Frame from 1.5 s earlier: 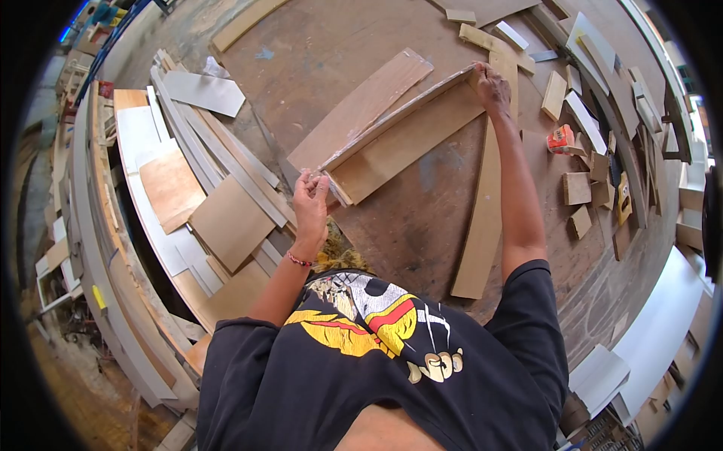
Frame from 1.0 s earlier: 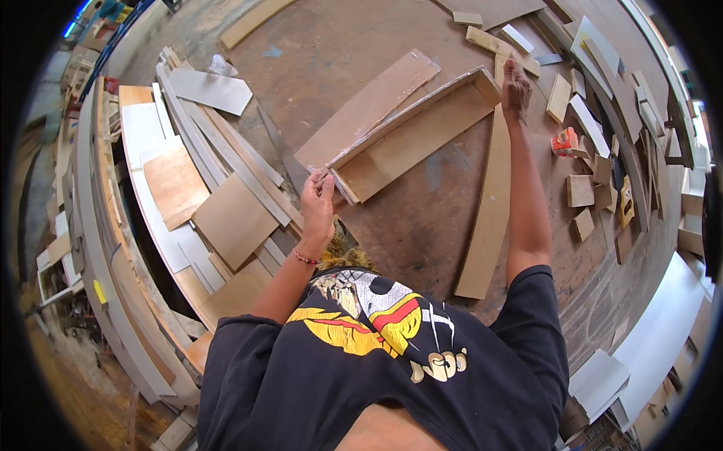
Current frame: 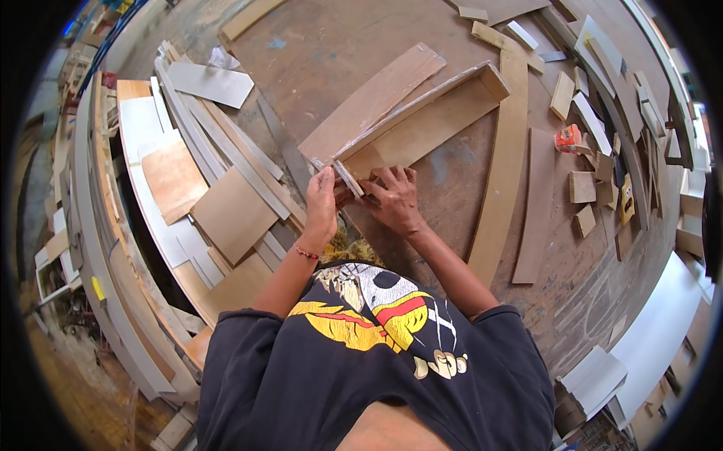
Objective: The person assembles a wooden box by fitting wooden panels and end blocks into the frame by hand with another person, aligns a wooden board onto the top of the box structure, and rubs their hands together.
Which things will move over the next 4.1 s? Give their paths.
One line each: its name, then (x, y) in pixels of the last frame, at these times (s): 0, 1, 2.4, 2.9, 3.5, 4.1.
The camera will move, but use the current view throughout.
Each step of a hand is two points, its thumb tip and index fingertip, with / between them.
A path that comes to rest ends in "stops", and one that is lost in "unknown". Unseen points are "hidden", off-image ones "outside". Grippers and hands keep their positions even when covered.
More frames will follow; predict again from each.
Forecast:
long open wooden box frame: (421, 129) (432, 152) stops
thin plywood cover board: (372, 103) (378, 99) (438, 126) (435, 131) (431, 129) (428, 127)
left hand: (326, 168)/(342, 171) (332, 149)/(319, 114) (368, 210)/(365, 177) (377, 218)/(332, 164) (376, 211)/(328, 151) (374, 208)/(327, 149)
right hand: (363, 200)/(363, 183) (370, 220)/(381, 192) (459, 135)/(464, 127) (459, 139)/(461, 135) (454, 132)/(457, 127) (450, 130)/(453, 126)

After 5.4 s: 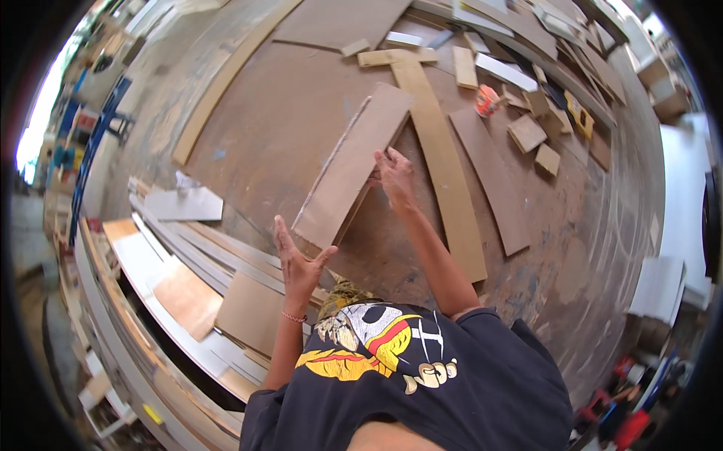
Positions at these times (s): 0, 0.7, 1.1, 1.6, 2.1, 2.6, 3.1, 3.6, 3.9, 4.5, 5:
left hand: (337, 250)/(279, 217) (374, 172)/(357, 121) (378, 171)/(357, 123) (369, 143)/(339, 121) (344, 141)/(349, 139) (341, 144)/(344, 139) (342, 144)/(345, 141) (298, 159)/(282, 148) (293, 227)/(297, 229) (301, 233)/(306, 232) (294, 226)/(310, 225)
right hand: (376, 154)/(374, 153) (383, 140)/(405, 127) (384, 142)/(405, 127) (411, 131)/(410, 129) (378, 144)/(376, 153) (377, 146)/(373, 152) (385, 142)/(379, 150) (392, 97)/(403, 90) (388, 93)/(398, 90) (387, 96)/(396, 91) (402, 160)/(401, 155)

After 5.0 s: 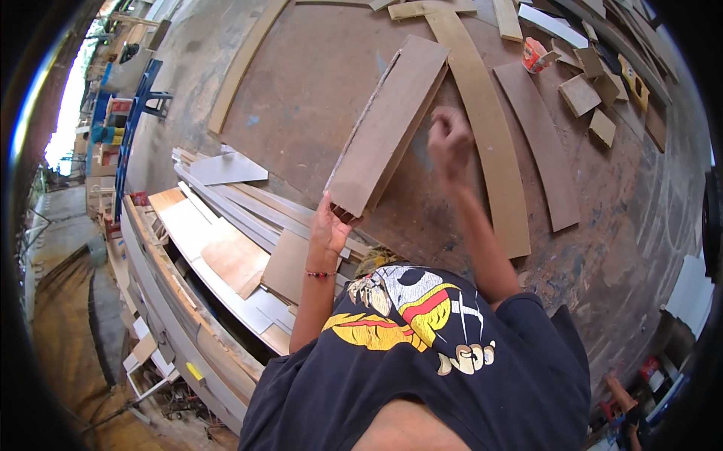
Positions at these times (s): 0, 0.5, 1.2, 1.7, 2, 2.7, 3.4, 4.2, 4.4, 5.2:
long open wooden box frame: (401, 141) (403, 135) (399, 136) (379, 126) (361, 115) (366, 114) (367, 108) stops
thin plywood cover board: (384, 124) (384, 121) (384, 121) (367, 106) (354, 94) (351, 96) (350, 94) (349, 95) (349, 95) (360, 83)
left hand: (325, 190)/(344, 188) (325, 189)/(345, 187) (334, 190)/(350, 189) (291, 185)/(309, 180) (266, 171)/(281, 164) (302, 161)/(282, 162) (329, 143)/(284, 95) (329, 144)/(286, 95) (327, 142)/(285, 95) (330, 149)/(291, 95)
right hand: (439, 118)/(437, 113) (375, 219)/(370, 192) (418, 152)/(419, 139) (393, 133)/(394, 122) (394, 120)/(391, 112) (427, 57)/(428, 46) (415, 81)/(376, 32) (418, 80)/(379, 39) (418, 79)/(379, 39) (438, 67)/(403, 12)

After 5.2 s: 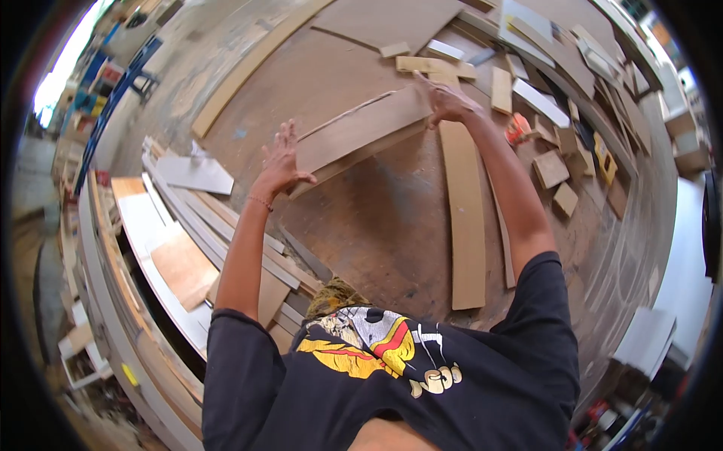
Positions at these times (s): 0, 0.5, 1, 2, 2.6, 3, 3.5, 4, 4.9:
thin plywood cover board: (358, 127) (360, 127) (358, 126) (342, 136) stops
left hand: (316, 185)/(292, 122) (316, 184)/(292, 120) (316, 184)/(292, 122) (407, 276)/(406, 275) (396, 306)/(397, 308) (421, 339)/(413, 339) (399, 372)/(410, 362) (356, 396)/(389, 390) (515, 411)/(534, 393)
right hand: (432, 129)/(416, 70) (425, 126)/(405, 73) (429, 125)/(410, 68) (423, 251)/(419, 249) (411, 296)/(413, 298) (462, 314)/(459, 318) (422, 355)/(422, 343) (385, 393)/(391, 382) (540, 389)/(533, 379)

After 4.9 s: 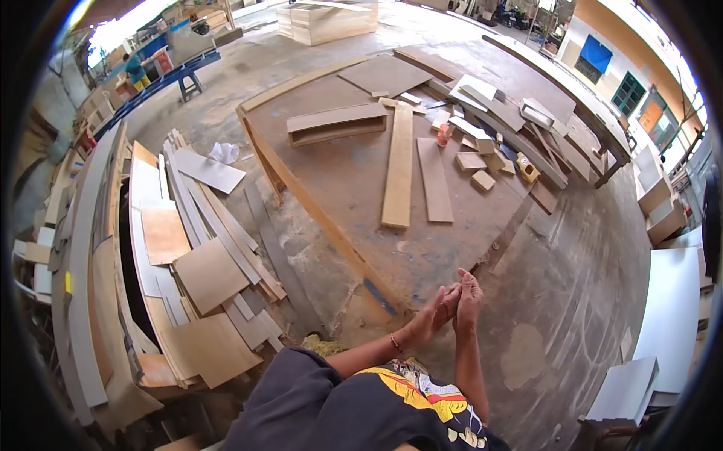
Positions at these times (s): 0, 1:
left hand: (441, 288)/(463, 287) (464, 215)/(473, 210)
right hand: (467, 275)/(458, 271) (456, 200)/(453, 210)

